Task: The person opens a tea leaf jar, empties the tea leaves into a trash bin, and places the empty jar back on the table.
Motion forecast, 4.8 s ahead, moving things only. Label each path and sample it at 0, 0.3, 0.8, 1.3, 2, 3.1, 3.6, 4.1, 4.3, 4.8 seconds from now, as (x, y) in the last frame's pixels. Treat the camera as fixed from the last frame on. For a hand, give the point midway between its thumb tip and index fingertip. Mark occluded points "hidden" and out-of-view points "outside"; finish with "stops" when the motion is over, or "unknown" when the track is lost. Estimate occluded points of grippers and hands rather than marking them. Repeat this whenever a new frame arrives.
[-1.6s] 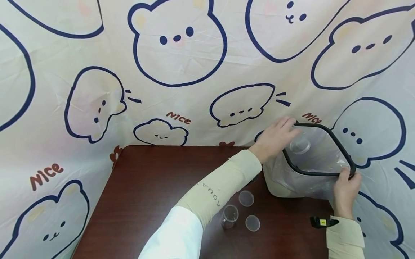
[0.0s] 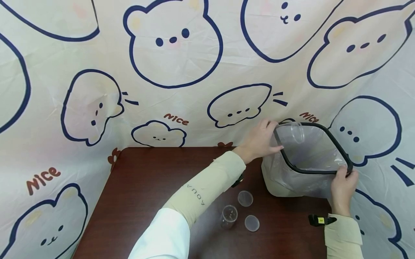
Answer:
clear plastic tea jar: (288, 134) (281, 134) (260, 140) (245, 151) (231, 173) (227, 190) (227, 192) stops
left hand: (276, 136) (270, 137) (253, 143) (240, 155) (229, 176) (224, 194) (224, 196) stops

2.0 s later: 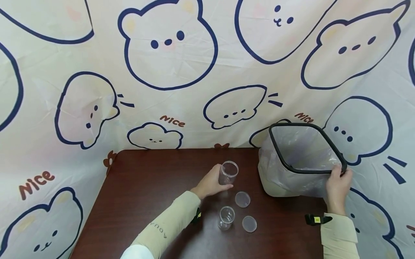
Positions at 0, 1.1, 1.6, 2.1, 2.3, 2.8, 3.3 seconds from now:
clear plastic tea jar: (228, 174) (224, 191) (224, 193) stops
left hand: (225, 177) (221, 195) (221, 197) (221, 198) (221, 198) (221, 199) (218, 197)

